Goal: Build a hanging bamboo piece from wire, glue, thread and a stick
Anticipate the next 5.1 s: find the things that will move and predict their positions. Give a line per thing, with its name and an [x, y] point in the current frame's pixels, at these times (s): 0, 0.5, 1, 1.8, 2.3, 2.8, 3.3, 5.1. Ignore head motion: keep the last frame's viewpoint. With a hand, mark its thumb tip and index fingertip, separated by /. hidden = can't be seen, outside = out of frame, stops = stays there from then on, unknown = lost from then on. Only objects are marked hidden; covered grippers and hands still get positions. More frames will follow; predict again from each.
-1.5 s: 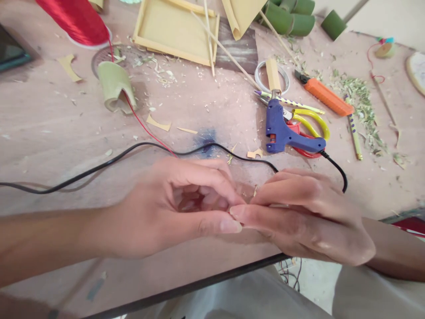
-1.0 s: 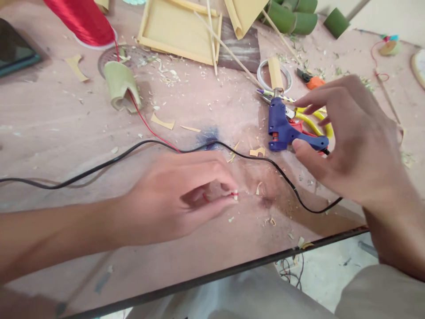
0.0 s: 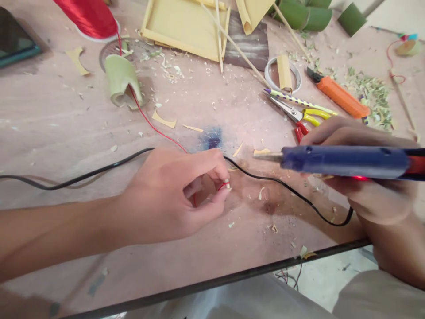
blue hot glue gun: [324, 140] [339, 170] [328, 192] [318, 193] [318, 193] [319, 193] [330, 191] [346, 197]
tiny pale bamboo stick: [228, 185] [230, 178] [233, 184] [233, 187] [233, 186] [234, 185] [235, 185] [237, 193]
red thread strand: [164, 135] [170, 129] [171, 130] [170, 130] [171, 131] [172, 131] [172, 131] [168, 132]
left hand: [217, 186]/[221, 188] [221, 181]/[221, 186] [223, 187]/[224, 187] [224, 186]/[221, 188] [228, 185]/[223, 186] [228, 183]/[225, 187] [229, 184]/[220, 193] [237, 191]/[235, 190]

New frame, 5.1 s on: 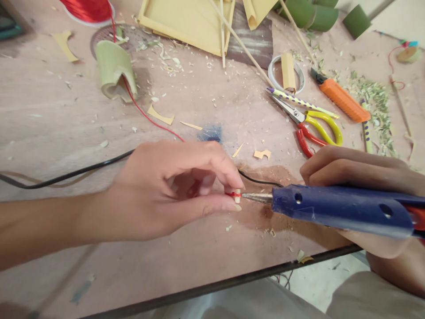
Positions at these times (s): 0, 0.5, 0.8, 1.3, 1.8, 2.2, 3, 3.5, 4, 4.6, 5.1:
blue hot glue gun: [362, 211] [360, 209] [360, 209] [363, 208] [365, 206] [365, 203] [364, 203] [364, 203] [362, 207] [356, 208] [344, 207]
tiny pale bamboo stick: [237, 197] [237, 195] [237, 193] [237, 191] [237, 188] [238, 181] [237, 182] [237, 185] [238, 191] [237, 195] [233, 194]
red thread strand: [165, 128] [163, 128] [162, 128] [160, 127] [159, 127] [154, 124] [155, 124] [156, 127] [160, 129] [162, 130] [164, 130]
right hand: [331, 224]/[320, 202] [318, 211]/[314, 199] [315, 211]/[313, 199] [323, 224]/[316, 201] [315, 216]/[317, 202] [300, 207]/[316, 202] [304, 204]/[315, 201] [304, 206]/[318, 201] [314, 210]/[325, 205] [321, 212]/[322, 204] [311, 200]/[311, 204]

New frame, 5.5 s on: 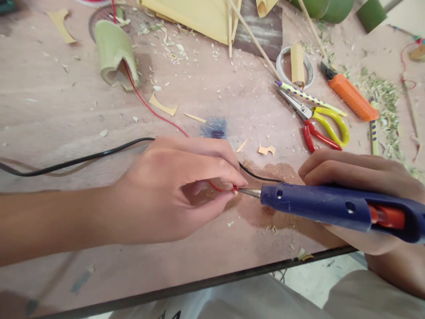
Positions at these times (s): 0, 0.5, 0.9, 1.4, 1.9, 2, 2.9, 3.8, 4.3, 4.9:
blue hot glue gun: [345, 206] [338, 219] [336, 154] [334, 120] [379, 127] stops
tiny pale bamboo stick: [235, 190] [233, 189] [235, 181] [243, 182] [243, 170] [245, 172] [246, 196] [249, 223] [248, 227] [247, 218]
red thread strand: [167, 121] [168, 122] [163, 120] [137, 112] [122, 99] [119, 96] [141, 112] [146, 116] [148, 118] [143, 117]
left hand: [238, 189]/[248, 194] [235, 187]/[244, 194] [231, 183]/[240, 186] [246, 194]/[248, 186] [248, 181]/[254, 174] [249, 183]/[261, 178] [250, 213]/[261, 200] [243, 235]/[284, 241] [244, 237]/[268, 236] [247, 226]/[260, 219]
right hand: [299, 193]/[314, 200] [315, 198]/[307, 200] unknown

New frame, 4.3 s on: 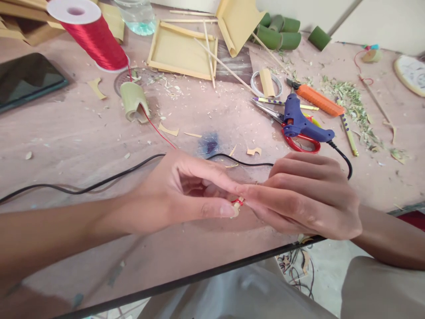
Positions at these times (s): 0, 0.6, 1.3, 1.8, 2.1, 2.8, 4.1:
tiny pale bamboo stick: [238, 204] [237, 198] [234, 196] [236, 205] [236, 205] [236, 202] [232, 201]
left hand: [238, 214]/[251, 205] [238, 204]/[245, 194] [235, 203]/[240, 195] [234, 213]/[242, 201] [235, 211]/[245, 201] [233, 211]/[241, 197] [231, 204]/[216, 212]
right hand: [245, 201]/[239, 192] [245, 190]/[242, 186] [249, 185]/[247, 182] [249, 200]/[242, 198] [251, 200]/[245, 198] [248, 203]/[245, 196] [244, 202]/[244, 198]

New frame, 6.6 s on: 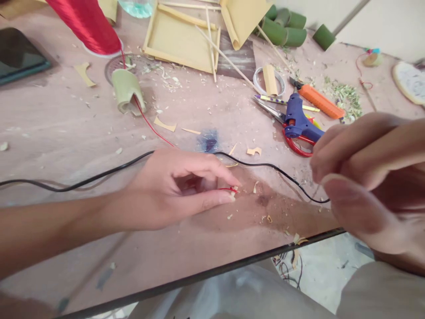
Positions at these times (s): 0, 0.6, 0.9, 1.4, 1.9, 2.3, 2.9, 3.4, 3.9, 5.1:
tiny pale bamboo stick: [233, 191] [232, 178] [228, 167] [226, 146] [225, 148] [227, 154] [231, 160] [231, 160] [223, 150] [224, 149]
red thread strand: [158, 135] [153, 130] [145, 125] [139, 115] [137, 115] [142, 117] [146, 124] [141, 122] [139, 113] [142, 117]
left hand: [230, 196]/[237, 191] [230, 182]/[237, 180] [227, 170]/[230, 169] [226, 151]/[226, 149] [226, 152]/[226, 152] [231, 159]/[227, 156] [232, 163]/[231, 166] [232, 165]/[232, 162] [227, 158]/[226, 148] [226, 154]/[224, 148]
right hand: [292, 195]/[329, 205] [274, 186]/[279, 190] [254, 207]/[269, 206] [259, 210]/[265, 209] [252, 223]/[268, 216] [259, 222]/[276, 217] [297, 189]/[320, 201] [255, 178]/[235, 153] [252, 181]/[242, 137] [254, 178]/[243, 153]

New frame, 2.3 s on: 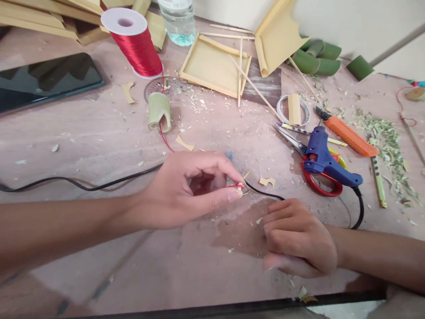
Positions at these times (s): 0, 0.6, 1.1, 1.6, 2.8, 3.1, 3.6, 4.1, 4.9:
left hand: [243, 193]/[240, 188] [243, 198]/[242, 199] [243, 201]/[243, 197] [239, 194]/[239, 184] [239, 188]/[238, 181] [241, 189]/[240, 181] [241, 190]/[238, 188] [238, 186]/[237, 181] [237, 186]/[239, 189]
right hand: [263, 273]/[284, 268] [312, 239]/[341, 266] [266, 222]/[248, 204] [262, 220]/[259, 185] [264, 216]/[257, 198] [265, 221]/[251, 203] [267, 224]/[249, 210] [271, 215]/[260, 209] [264, 220]/[254, 208]

